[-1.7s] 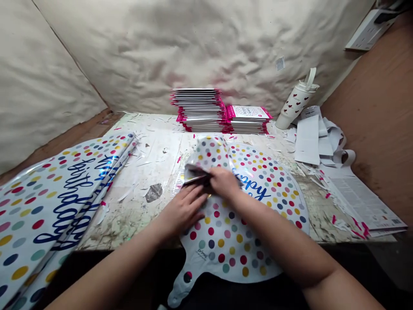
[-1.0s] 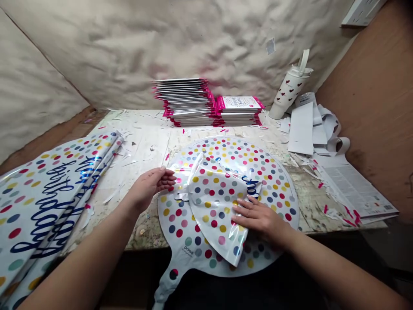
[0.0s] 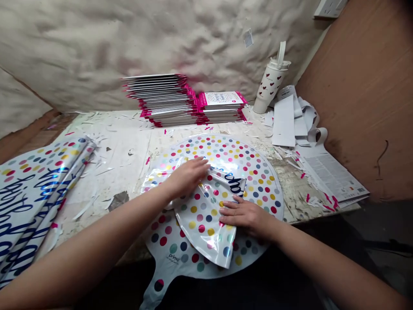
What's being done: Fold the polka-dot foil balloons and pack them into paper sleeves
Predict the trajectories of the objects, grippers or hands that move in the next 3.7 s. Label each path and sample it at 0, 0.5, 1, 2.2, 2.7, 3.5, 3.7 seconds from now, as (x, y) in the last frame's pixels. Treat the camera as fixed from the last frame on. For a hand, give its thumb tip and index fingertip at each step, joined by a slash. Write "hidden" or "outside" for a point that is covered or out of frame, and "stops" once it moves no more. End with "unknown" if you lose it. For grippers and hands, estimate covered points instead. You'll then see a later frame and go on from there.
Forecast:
polka-dot foil balloon: (208, 211) (213, 209) (219, 205) (221, 199) (212, 194) (216, 204) (225, 212)
left hand: (204, 173)/(208, 164) (213, 191)/(211, 168) (242, 186)/(245, 169) (230, 187)/(234, 171) (197, 212)/(199, 187) (207, 213)/(209, 196) (209, 224)/(225, 209)
right hand: (233, 228)/(219, 224) (244, 177)/(238, 176) (258, 196)/(251, 193) (254, 187)/(256, 198) (233, 168)/(239, 178) (241, 219)/(230, 219) (250, 213)/(258, 185)

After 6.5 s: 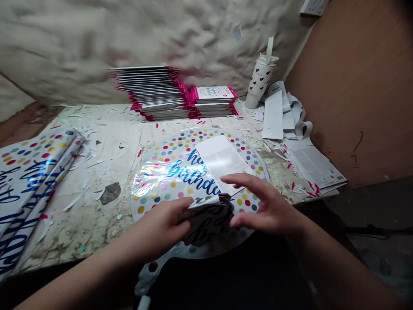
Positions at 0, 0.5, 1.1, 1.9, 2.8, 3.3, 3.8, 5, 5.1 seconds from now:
polka-dot foil balloon: (210, 220) (216, 223) (224, 218) (237, 163) (234, 171) (227, 177) (215, 161) hidden hidden
white and pink paper sleeve: (223, 162) (223, 162) (223, 162) (203, 212) (212, 212) (209, 207) (222, 149) (228, 210) (227, 209)
left hand: (192, 222)/(192, 224) (204, 211)/(199, 214) (217, 205)/(211, 212) (212, 195)/(205, 200) (223, 188)/(220, 187) (217, 181)/(216, 179) (207, 177)/(196, 141) (213, 195)/(213, 206) (215, 195)/(215, 209)
right hand: (231, 215)/(223, 186) (216, 194)/(221, 197) (244, 222)/(230, 212) (239, 162)/(241, 160) (222, 164)/(229, 165) (224, 172)/(223, 172) (231, 170)/(226, 151) (222, 186)/(216, 187) (218, 190)/(214, 193)

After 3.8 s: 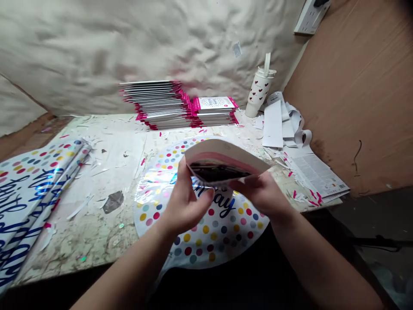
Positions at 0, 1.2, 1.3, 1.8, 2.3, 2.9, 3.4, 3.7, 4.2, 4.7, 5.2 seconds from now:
white and pink paper sleeve: (225, 162) (232, 219) (231, 218) (208, 189) (202, 198) (205, 189) (210, 199) (205, 200) (190, 193) (239, 227) (148, 73)
left hand: (209, 187)/(200, 153) (215, 204)/(216, 216) (218, 205)/(217, 219) (199, 204)/(200, 205) (191, 235)/(203, 227) (195, 219)/(201, 215) (197, 221)/(197, 223) (186, 217)/(189, 219) (173, 216)/(179, 222) (205, 241)/(227, 227) (115, 86)/(123, 73)
right hand: (233, 180)/(228, 161) (224, 196)/(219, 196) (221, 199)/(216, 202) (258, 227)/(249, 200) (226, 225)/(215, 220) (221, 230)/(208, 220) (217, 237)/(202, 232) (205, 246)/(195, 226) (181, 219)/(178, 210) (268, 219)/(261, 189) (254, 167)/(253, 153)

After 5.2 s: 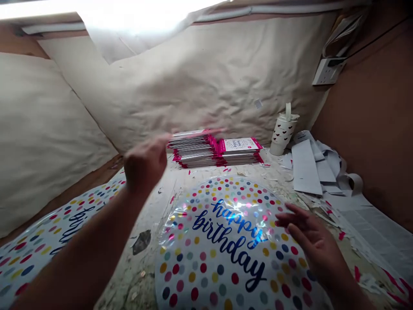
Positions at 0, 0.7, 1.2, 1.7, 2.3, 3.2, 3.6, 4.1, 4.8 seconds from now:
polka-dot foil balloon: (232, 241) (240, 259) (228, 226) (233, 224) (233, 224) (233, 224) (233, 224) (234, 237) (231, 230)
left hand: (168, 150)/(174, 140) (216, 244)/(212, 219) (150, 227)/(152, 213) (88, 240)/(99, 220) (95, 254)/(97, 228) unknown
right hand: (288, 226)/(285, 206) outside (278, 294)/(247, 268) (277, 296)/(247, 267) (277, 297)/(247, 266) (277, 294)/(248, 267) (275, 294)/(249, 270) outside (235, 295)/(230, 293)

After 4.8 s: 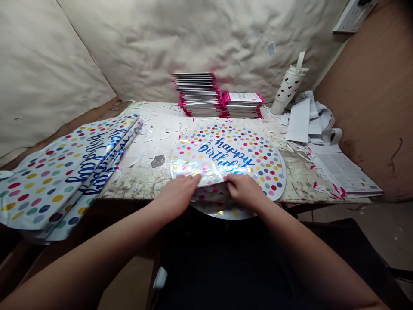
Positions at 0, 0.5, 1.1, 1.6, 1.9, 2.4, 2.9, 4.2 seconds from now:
polka-dot foil balloon: (227, 161) (224, 166) (223, 150) (222, 149) (225, 145) (223, 148) (214, 151) (227, 167)
left hand: (188, 189)/(197, 183) (183, 185)/(193, 179) (179, 149)/(179, 157) (204, 168)/(202, 155) unknown
right hand: (230, 184)/(226, 186) (258, 205)/(243, 184) (273, 151)/(272, 158) (260, 137)/(269, 140) (218, 166)/(220, 150) (251, 152)/(263, 144) (183, 167)/(179, 156) (248, 174)/(234, 164)

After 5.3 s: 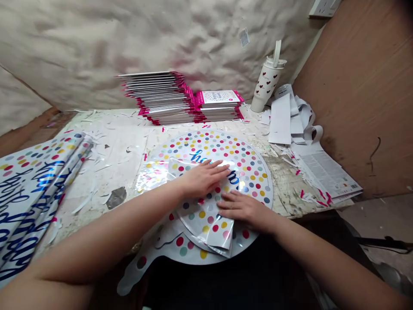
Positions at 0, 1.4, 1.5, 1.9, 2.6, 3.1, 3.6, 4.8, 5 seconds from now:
polka-dot foil balloon: (206, 205) (214, 176) (212, 175) (206, 197) (210, 205) (206, 207) (198, 193) (216, 212) (215, 217)
left hand: (215, 182)/(226, 172) (202, 191)/(207, 185) (200, 189)/(202, 174) (149, 157)/(154, 153) (226, 195)/(236, 180) (231, 198)/(238, 180) (171, 191)/(174, 173) (203, 224)/(221, 209) (204, 230)/(225, 217)
right hand: (232, 216)/(220, 213) (248, 142)/(242, 140) (248, 145)/(241, 141) (240, 209)/(225, 209) (245, 207)/(243, 178) (242, 218)/(231, 217) (229, 177)/(237, 186) (240, 212)/(249, 183) (236, 217)/(219, 212)

